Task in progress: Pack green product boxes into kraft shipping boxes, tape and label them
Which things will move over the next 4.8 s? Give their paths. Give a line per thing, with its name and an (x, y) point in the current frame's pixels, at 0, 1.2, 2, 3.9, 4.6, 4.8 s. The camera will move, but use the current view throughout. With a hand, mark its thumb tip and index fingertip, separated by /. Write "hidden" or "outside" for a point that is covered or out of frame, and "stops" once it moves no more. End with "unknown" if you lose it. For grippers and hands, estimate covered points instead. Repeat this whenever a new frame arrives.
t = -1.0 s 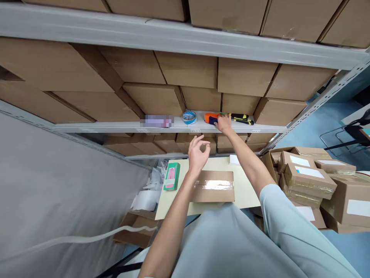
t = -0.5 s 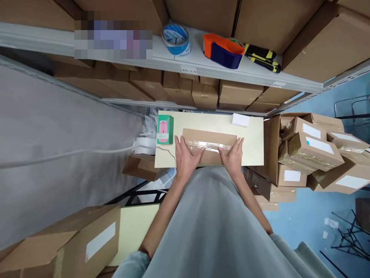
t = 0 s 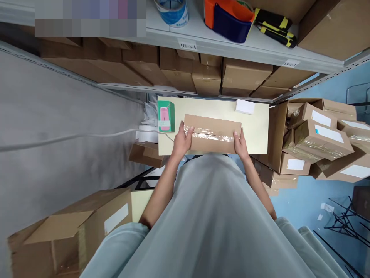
small kraft shipping box: (212, 135) (209, 134) (212, 134) (206, 128) (211, 128) (210, 127)
left hand: (192, 126)/(188, 122) (199, 129)/(176, 117) (198, 129)/(181, 120) (178, 129)/(182, 130) (175, 128)/(183, 130) (161, 127)/(171, 127)
right hand: (236, 131)/(241, 124) (222, 132)/(238, 121) (233, 132)/(246, 126) (237, 132)/(234, 130) (244, 130)/(241, 134) (241, 126)/(249, 121)

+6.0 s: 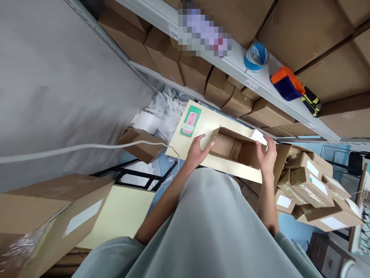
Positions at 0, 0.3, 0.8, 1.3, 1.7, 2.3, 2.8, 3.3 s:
small kraft shipping box: (236, 149) (237, 150) (195, 182) (106, 258) (74, 271) outside (77, 266) (71, 267)
left hand: (212, 143)/(205, 135) (210, 151)/(209, 148) (163, 216)/(163, 211) outside outside outside outside outside
right hand: (258, 141)/(262, 135) (259, 162)/(257, 162) (225, 177)/(226, 171) (131, 237)/(142, 221) (81, 258)/(107, 230) outside (21, 274)/outside outside

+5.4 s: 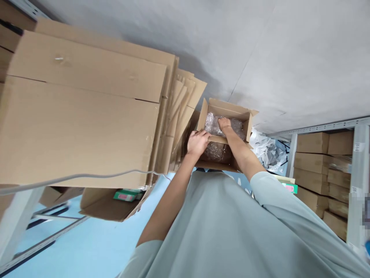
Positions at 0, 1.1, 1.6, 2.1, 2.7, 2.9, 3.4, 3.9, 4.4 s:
small kraft shipping box: (216, 154) (220, 156) (222, 155) (221, 155) (220, 157) (220, 156) (218, 158) (251, 197) (284, 248)
piece of bubble wrap: (215, 152) (215, 152) (215, 152) (215, 152) (215, 152) (215, 152) (210, 160) (248, 193) (286, 242)
piece of bubble wrap: hidden hidden hidden (231, 122) (225, 157) (224, 159) (223, 162) (250, 203) (278, 248)
left hand: (208, 140)/(211, 138) (210, 140)/(212, 139) (209, 140)/(211, 138) (209, 140)/(212, 138) (211, 141)/(212, 138) (210, 142)/(213, 135) (192, 160)/(188, 149) (230, 178)/(232, 171) (278, 220)/(277, 216)
right hand: (218, 128)/(218, 123) (219, 157)/(216, 152) unknown

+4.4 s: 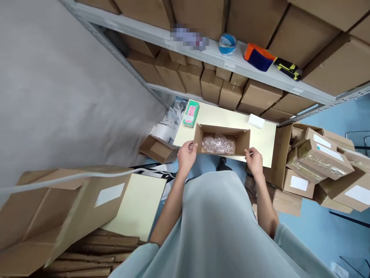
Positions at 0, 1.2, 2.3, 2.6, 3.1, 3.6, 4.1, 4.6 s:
small kraft shipping box: (222, 142) (230, 126) (230, 126) (230, 126) (230, 126) (230, 126) (231, 126) (209, 142)
green and pink product box: (191, 113) (188, 110) (215, 99) (236, 120) (235, 115) (235, 115) (233, 119) (207, 142)
piece of bubble wrap: (210, 144) (211, 124) hidden hidden hidden hidden hidden hidden
piece of bubble wrap: (225, 144) hidden (231, 135) (231, 135) (231, 135) (231, 135) (232, 137) (215, 152)
left hand: (195, 145)/(195, 143) (192, 121)/(180, 115) (196, 116)/(201, 97) (216, 127)/(227, 114) (215, 128)/(219, 114) (210, 121)/(207, 113) (205, 125)/(204, 120) (179, 150)/(175, 141)
right hand: (245, 148)/(247, 154) (199, 99)/(200, 96) (234, 110)/(233, 82) (248, 132)/(249, 117) (242, 135)/(243, 124) (254, 129)/(255, 131) (253, 132)/(253, 137) (233, 138)/(236, 143)

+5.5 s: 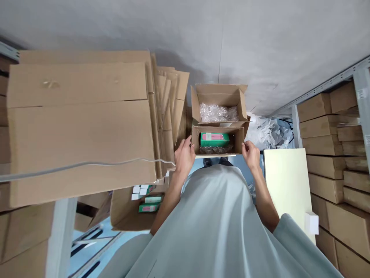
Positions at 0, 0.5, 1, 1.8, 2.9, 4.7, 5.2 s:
piece of bubble wrap: hidden hidden hidden (232, 120) (224, 145) stops
left hand: (191, 145)/(191, 136) (199, 126)/(204, 116) (197, 126)/(203, 123) (199, 125)/(203, 121) (197, 127)/(202, 121) stops
right hand: (243, 144)/(242, 149) (239, 116)/(239, 118) unknown

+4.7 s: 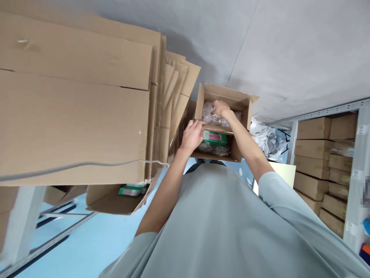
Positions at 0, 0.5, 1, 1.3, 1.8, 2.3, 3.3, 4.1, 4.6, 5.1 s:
small kraft shipping box: (216, 145) (216, 146) (216, 146) (216, 147) (220, 147) (215, 150) (282, 228) (287, 228) (285, 227) (281, 223)
green and pink product box: (214, 138) (214, 138) (214, 138) (214, 138) (214, 138) (212, 145) (289, 227) (303, 246) (303, 246) hidden
piece of bubble wrap: (221, 151) (221, 151) (221, 151) (221, 151) (221, 151) (222, 158) (272, 230) (279, 237) hidden hidden
piece of bubble wrap: (205, 148) (205, 148) (205, 148) (205, 148) (205, 148) (204, 153) (274, 215) (281, 220) hidden hidden
piece of bubble wrap: hidden (212, 112) (211, 111) (221, 111) (219, 145) (221, 149) (284, 229) (288, 236) hidden hidden
left hand: (200, 131)/(207, 125) (199, 132)/(207, 126) (199, 132)/(206, 126) (201, 131)/(206, 125) (198, 136)/(203, 123) (188, 153)/(189, 156) (280, 209)/(275, 206) (283, 212)/(284, 204) (276, 219)/(283, 210) (281, 209)/(282, 204)
right hand: (211, 114)/(212, 109) (207, 121)/(209, 115) (212, 106)/(211, 106) (229, 111)/(228, 111) (232, 151)/(232, 148) (241, 162)/(240, 167) (284, 252)/(273, 249) (301, 247)/(297, 243) (295, 243)/(289, 236) (285, 238)/(282, 237)

